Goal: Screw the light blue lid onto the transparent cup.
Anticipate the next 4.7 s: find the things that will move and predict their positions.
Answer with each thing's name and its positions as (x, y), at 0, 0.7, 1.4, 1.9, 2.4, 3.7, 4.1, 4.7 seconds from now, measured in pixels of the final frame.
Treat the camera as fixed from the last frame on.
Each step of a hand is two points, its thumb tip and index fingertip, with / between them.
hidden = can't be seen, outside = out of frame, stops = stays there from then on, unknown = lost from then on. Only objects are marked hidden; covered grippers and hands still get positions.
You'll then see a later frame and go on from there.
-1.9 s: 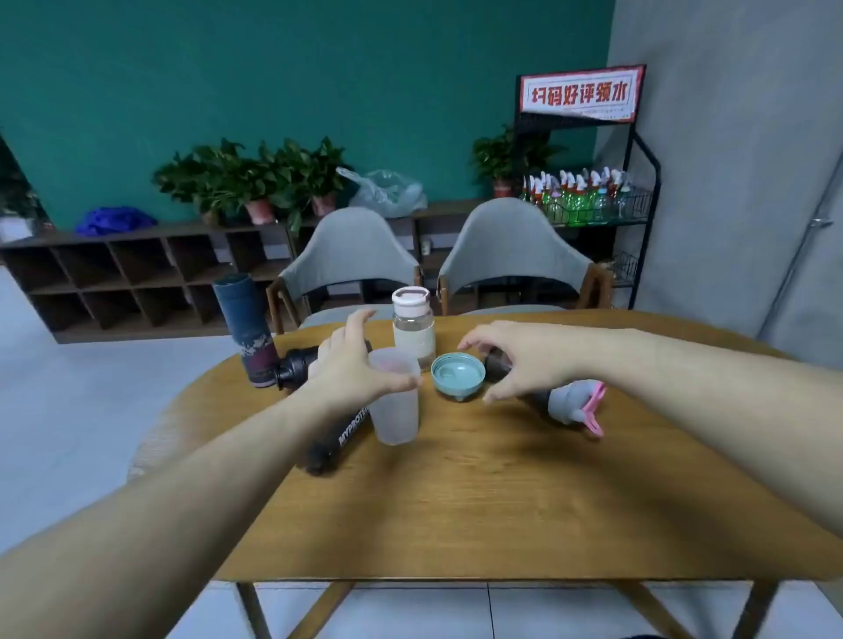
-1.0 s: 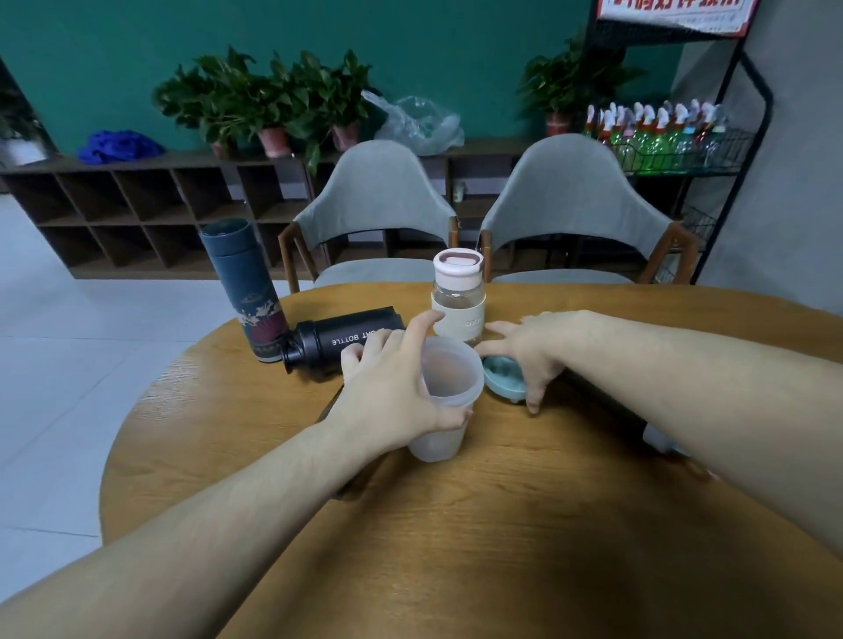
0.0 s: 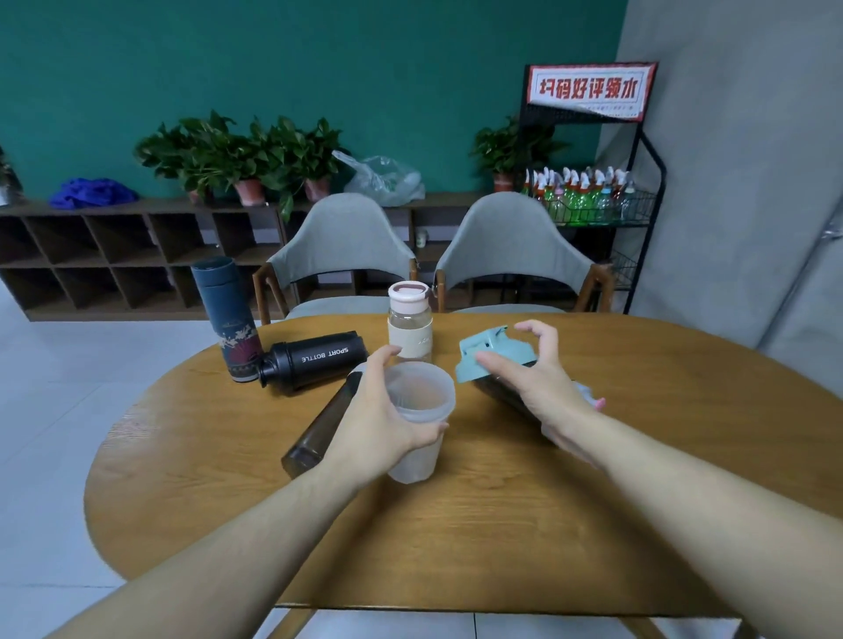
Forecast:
translucent plastic cup: (419, 424) (459, 439) (461, 447) (463, 447) (463, 448) (455, 452) (452, 450) (455, 445)
light blue lid: (494, 354) (490, 399) (499, 434) (502, 436) (503, 443) (494, 447) (494, 449) (502, 452)
left hand: (449, 430)/(401, 344) (498, 470)/(447, 367) (501, 485)/(478, 394) (502, 479)/(479, 399) (499, 488)/(483, 398) (496, 498)/(477, 405) (494, 491)/(475, 404) (490, 490)/(483, 404)
right hand: (470, 357)/(503, 326) (476, 428)/(503, 360) (486, 464)/(478, 400) (494, 480)/(462, 396) (480, 430)/(473, 385) (471, 424)/(486, 404) (485, 482)/(462, 414) (494, 488)/(456, 403)

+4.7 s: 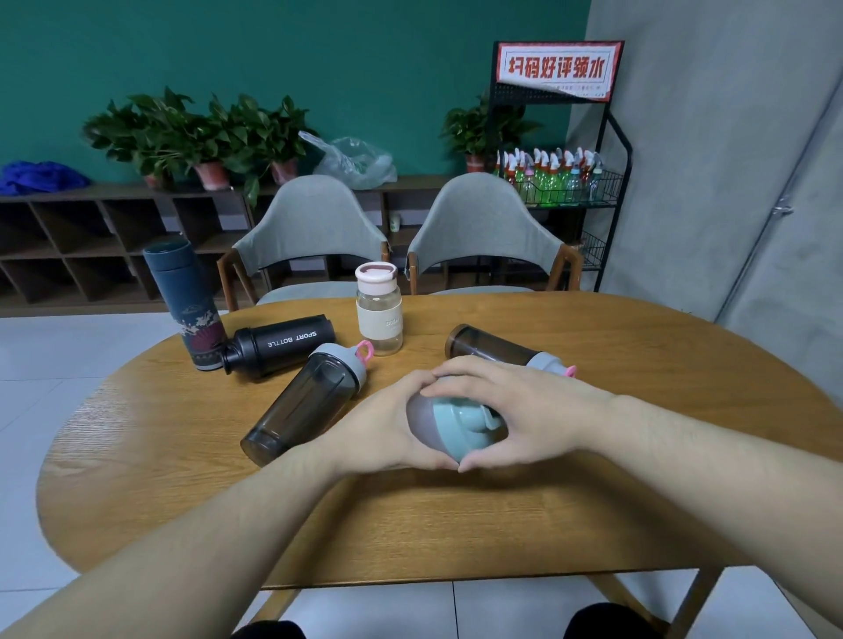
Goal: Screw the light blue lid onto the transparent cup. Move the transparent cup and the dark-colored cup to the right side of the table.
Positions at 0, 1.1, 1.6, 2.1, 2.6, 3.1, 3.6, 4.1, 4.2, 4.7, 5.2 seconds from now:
translucent plastic cup: (421, 422) (460, 390) (589, 317) (655, 331) (697, 332) (706, 305) (686, 301) stops
light blue lid: (466, 426) (504, 339) (652, 256) (702, 281) (721, 284) (721, 264) (698, 264) stops
dark shaker with gray and pink lid: (504, 354) (504, 354) (504, 354) (518, 368) (574, 296) (648, 288) (638, 280) stops
left hand: (457, 463)/(450, 380) (509, 407)/(467, 330) (581, 313)/(565, 271) (505, 396)/(537, 342) (591, 310)/(566, 267) (671, 285)/(626, 262) (665, 275)/(618, 257) (677, 284)/(614, 257) (673, 285)/(610, 257) (587, 280)/(563, 271) (400, 314)/(391, 307)
right hand: (459, 460)/(420, 379) (476, 382)/(509, 268) (625, 279)/(675, 236) (668, 300)/(721, 256) (692, 307)/(742, 262) (693, 283)/(735, 246) (678, 281)/(711, 246) (681, 283)/(730, 241) (690, 281)/(737, 241) (623, 297)/(632, 264) (455, 330)/(464, 286)

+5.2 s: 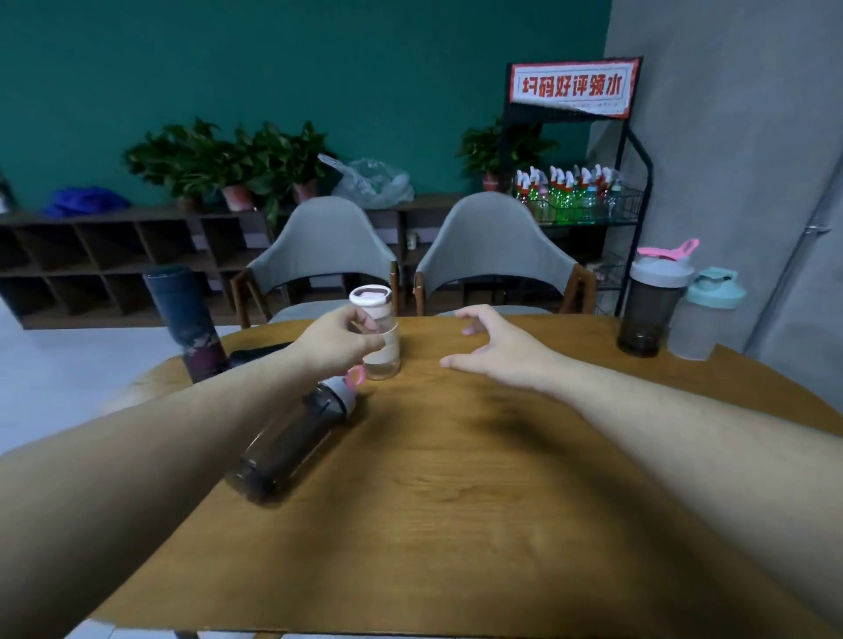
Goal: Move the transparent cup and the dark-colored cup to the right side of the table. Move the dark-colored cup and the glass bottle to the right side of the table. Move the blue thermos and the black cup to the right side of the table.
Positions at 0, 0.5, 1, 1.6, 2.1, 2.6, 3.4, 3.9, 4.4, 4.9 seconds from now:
dark shaker with gray and pink lid: (298, 437) (298, 437) (298, 438) (384, 365) (588, 328) (688, 339) (699, 334) (696, 325) stops
glass bottle with white sleeve: (377, 332) (377, 332) (376, 331) (486, 329) (697, 351) (771, 353) (750, 341) (753, 331) stops
left hand: (383, 341)/(375, 334) (338, 413)/(312, 355) (340, 415)/(316, 382) (417, 356)/(385, 310) (613, 333)/(567, 277) (718, 343)/(661, 291) (735, 334)/(663, 289) (659, 336)/(611, 310) (412, 350)/(399, 365) (209, 347)/(192, 360)
right hand: (438, 359)/(453, 312) (370, 344)/(408, 303) (351, 330)/(389, 306) (461, 322)/(494, 303) (669, 348)/(698, 323) (741, 350)/(774, 332) (724, 344)/(763, 322) (715, 366)/(730, 364) (454, 349)/(469, 331) (295, 396)/(294, 345)

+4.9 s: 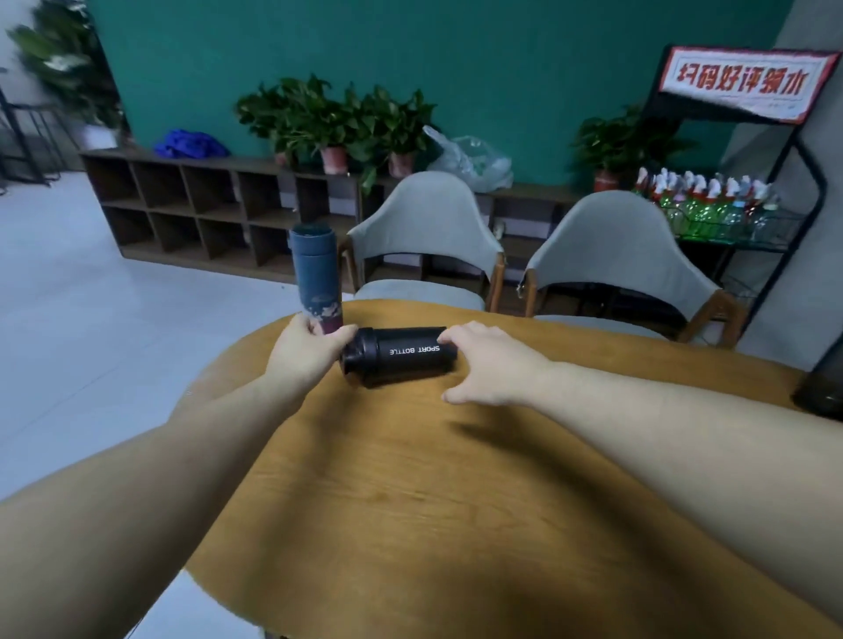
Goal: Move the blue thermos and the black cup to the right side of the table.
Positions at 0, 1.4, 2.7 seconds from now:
blue thermos: (317, 279) (546, 325) outside
black sport bottle: (399, 354) (640, 349) outside
left hand: (354, 324)/(332, 334) (585, 344)/(546, 304) outside
right hand: (441, 397)/(437, 337) (630, 359)/(664, 324) outside

